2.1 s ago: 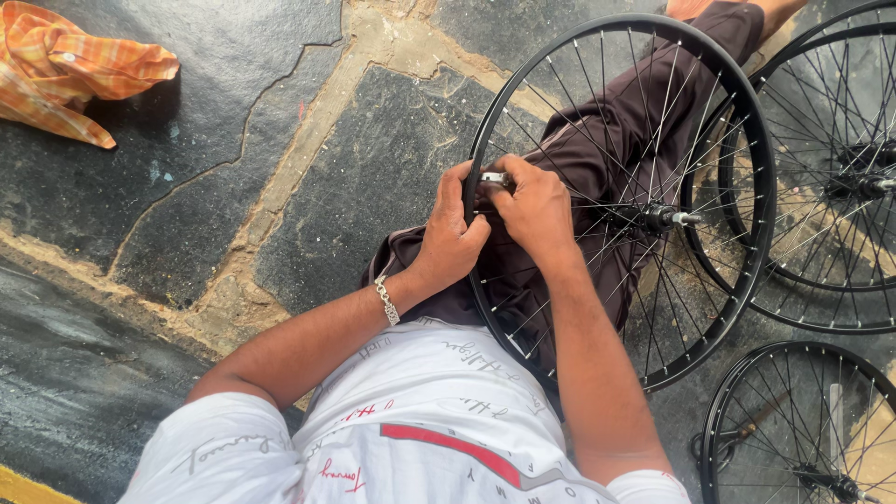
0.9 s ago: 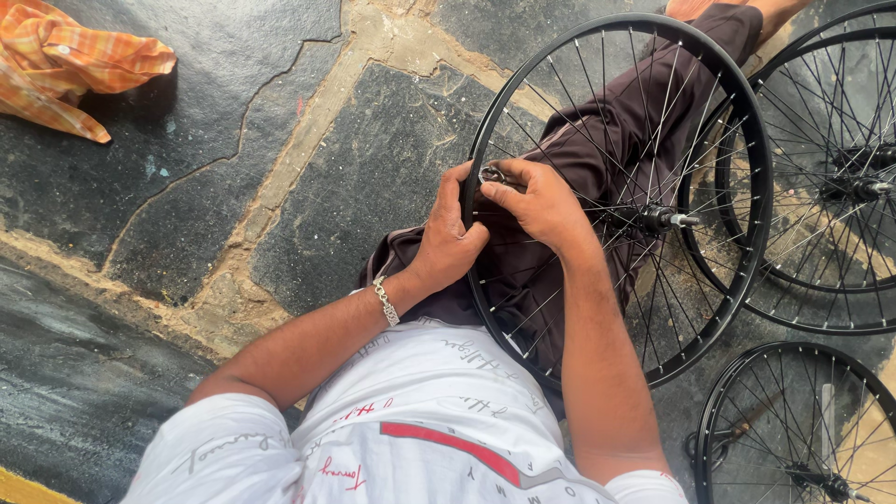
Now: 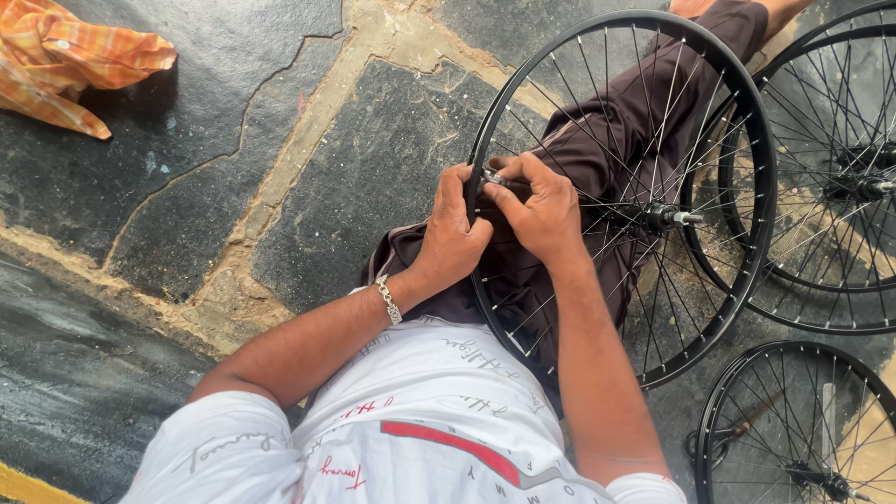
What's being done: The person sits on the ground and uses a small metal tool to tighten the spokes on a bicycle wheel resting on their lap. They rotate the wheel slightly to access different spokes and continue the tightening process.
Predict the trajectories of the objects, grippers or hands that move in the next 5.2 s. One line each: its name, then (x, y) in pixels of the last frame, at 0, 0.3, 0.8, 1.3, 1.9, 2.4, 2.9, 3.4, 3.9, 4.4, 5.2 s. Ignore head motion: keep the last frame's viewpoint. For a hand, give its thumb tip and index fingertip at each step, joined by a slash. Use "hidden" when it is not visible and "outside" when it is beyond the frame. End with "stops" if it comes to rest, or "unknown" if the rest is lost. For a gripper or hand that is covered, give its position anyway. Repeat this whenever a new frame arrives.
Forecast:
small round metal spoke wrench: (493, 176) (493, 177) (494, 172) (565, 151) (522, 175) (503, 170) (494, 174) stops
left hand: (478, 219)/(471, 171) (478, 223)/(472, 175) (480, 222)/(474, 178) (481, 220)/(479, 132) (483, 240)/(465, 197) (479, 204)/(467, 177) (482, 202)/(471, 174) (480, 201)/(466, 175) stops
right hand: (490, 187)/(503, 179) (488, 198)/(504, 190) (496, 188)/(508, 179) (580, 164)/(569, 163) (534, 163)/(527, 167) (511, 164)/(513, 159) (501, 158)/(497, 157) (498, 160)/(493, 159) (497, 175)/(490, 172) (496, 184)/(506, 158) (496, 188)/(502, 177)

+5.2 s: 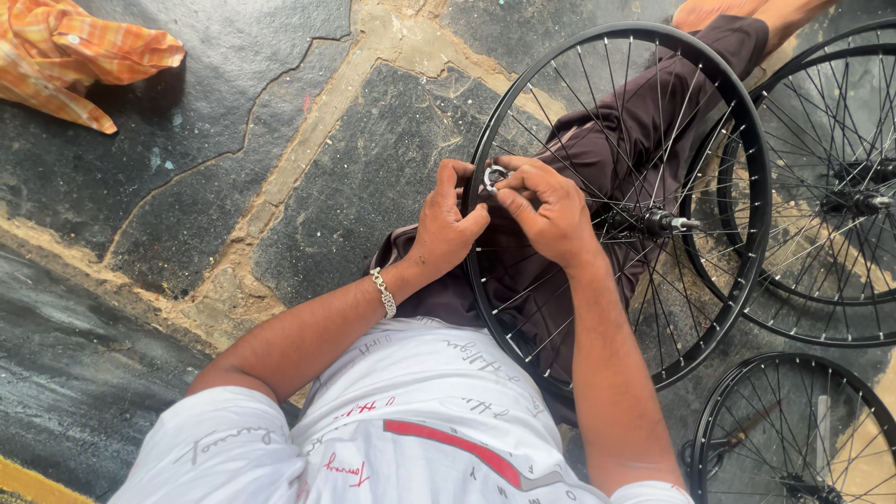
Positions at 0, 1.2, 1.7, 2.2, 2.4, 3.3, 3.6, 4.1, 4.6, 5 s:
right hand: (501, 197)/(507, 186) (497, 188)/(501, 176) (501, 184)/(508, 179) (499, 203)/(505, 186) (500, 197)/(505, 191) (501, 191)/(512, 187) (492, 199)/(511, 189) (484, 192)/(508, 178) (489, 191)/(501, 183) (484, 205)/(496, 193)

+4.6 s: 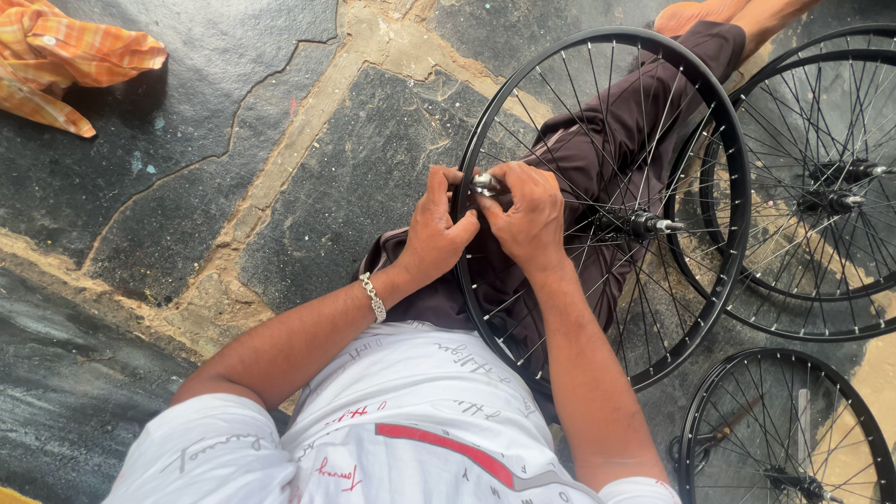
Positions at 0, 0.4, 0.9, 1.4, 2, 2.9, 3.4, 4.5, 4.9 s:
small round metal spoke wrench: (484, 183) (482, 185) (483, 186) (524, 180) (488, 183) (485, 188) (484, 185) (487, 174) (506, 156)
left hand: (471, 211)/(462, 182) (476, 209)/(460, 186) (475, 210)/(460, 185) (480, 259)/(463, 198) (479, 228)/(460, 168) (478, 224)/(468, 178) (479, 221)/(465, 179) (481, 229)/(464, 168) (478, 233)/(461, 200)
right hand: (480, 193)/(493, 184) (475, 206)/(487, 194) (477, 206)/(485, 198) (529, 185)/(534, 184) (499, 179)/(498, 174) (494, 175)/(492, 172) (488, 187)/(493, 183) (481, 190)/(494, 179) (508, 166)/(515, 161)

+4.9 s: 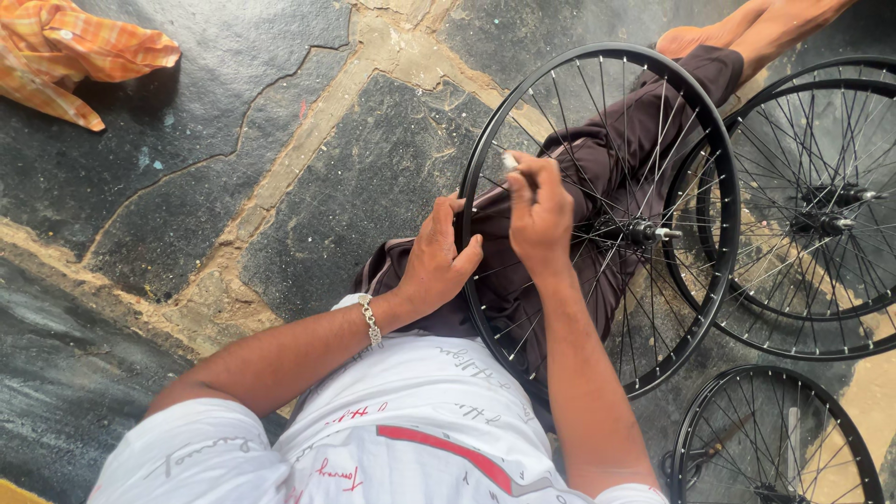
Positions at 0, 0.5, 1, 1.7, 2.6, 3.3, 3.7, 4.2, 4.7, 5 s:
small round metal spoke wrench: (510, 162) (487, 210) (487, 211) (483, 211) (503, 180) (504, 190) (485, 206) (490, 208) (488, 215) (516, 183)
left hand: (479, 238)/(463, 204) (477, 238)/(461, 204) (478, 238)/(461, 203) (476, 236)/(460, 208) (494, 257)/(477, 175) (488, 244)/(474, 199) (483, 244)/(468, 207) (481, 243)/(467, 210) (483, 244)/(472, 209) (505, 277)/(488, 194)
right hand: (511, 173)/(518, 168) (491, 189)/(493, 195) (489, 189)/(489, 204) (486, 190)/(483, 200) (498, 188)/(509, 177) (508, 192)/(515, 184) (491, 204)/(492, 192) (491, 212)/(492, 195) (489, 219)/(496, 208) (516, 190)/(522, 183)

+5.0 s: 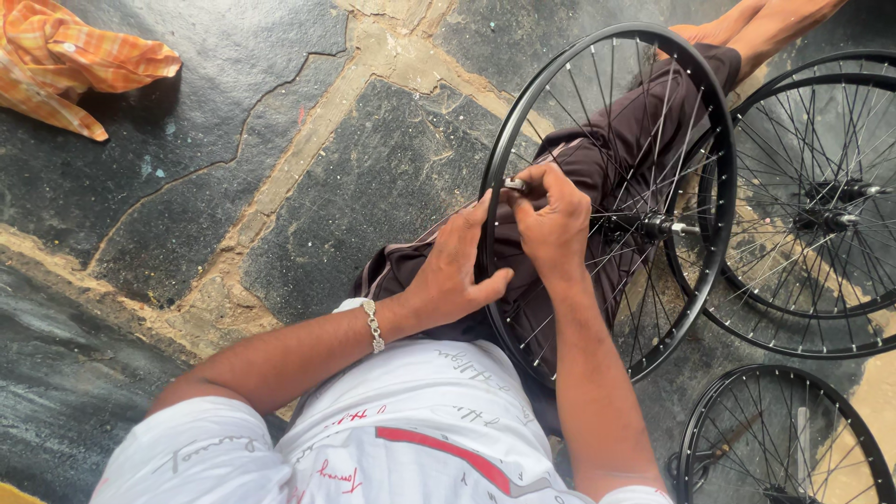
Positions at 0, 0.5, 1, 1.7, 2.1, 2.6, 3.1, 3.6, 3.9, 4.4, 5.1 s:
small round metal spoke wrench: (514, 183) (530, 149) (496, 149) (493, 156) (492, 156) (487, 157) stops
left hand: (504, 276)/(486, 194) (478, 220)/(468, 173) (473, 187)/(466, 147) (474, 184)/(466, 147) (473, 184)/(465, 147) (473, 186)/(465, 152) (471, 188)/(466, 150) (474, 186)/(468, 148) (474, 186)/(467, 147) (471, 189)/(467, 151) (473, 191)/(465, 154)
right hand: (514, 190)/(520, 183) (533, 148)/(540, 147) (507, 146)/(509, 139) (503, 138)/(499, 139) (497, 143)/(491, 155) (494, 164)/(502, 160) (494, 164)/(512, 151) (488, 176)/(505, 167) (482, 170)/(502, 157) (481, 172)/(496, 143) (481, 180)/(493, 177)

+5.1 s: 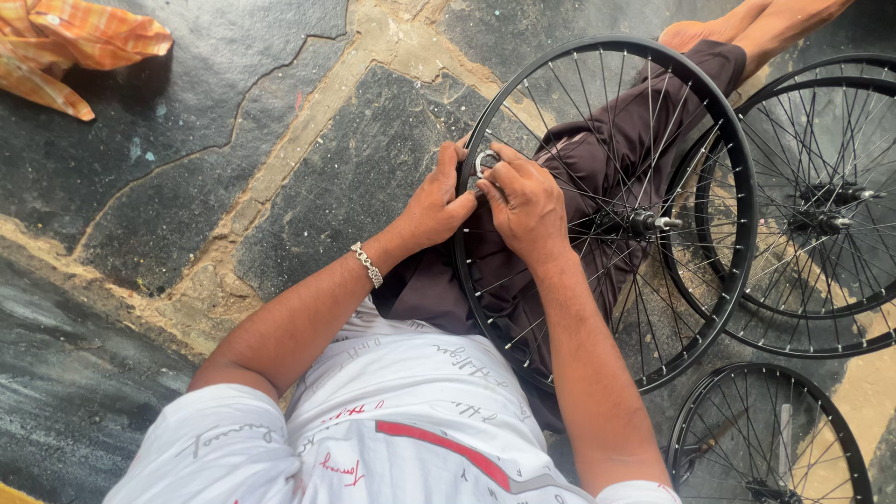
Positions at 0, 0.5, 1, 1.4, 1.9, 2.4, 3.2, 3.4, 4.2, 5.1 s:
small round metal spoke wrench: (487, 164) (503, 153) (484, 189) (484, 197) (484, 197) (486, 192) (494, 183) (513, 160) (490, 200) (491, 206)
left hand: (471, 193)/(464, 155) (474, 218)/(458, 165) (478, 224)/(460, 190) (476, 222)/(460, 192) (478, 222)/(462, 192) (478, 223)/(462, 192) (486, 207)/(482, 168) (503, 180)/(497, 145) (482, 224)/(467, 199) (481, 225)/(468, 199)
right hand: (480, 182)/(493, 180) (496, 168)/(507, 165) (491, 187)/(493, 179) (493, 185)/(487, 181) (491, 185)/(484, 195) (479, 210)/(488, 188) (495, 189)/(504, 194) (512, 163)/(524, 169) (499, 191)/(498, 183) (497, 192)/(488, 192)

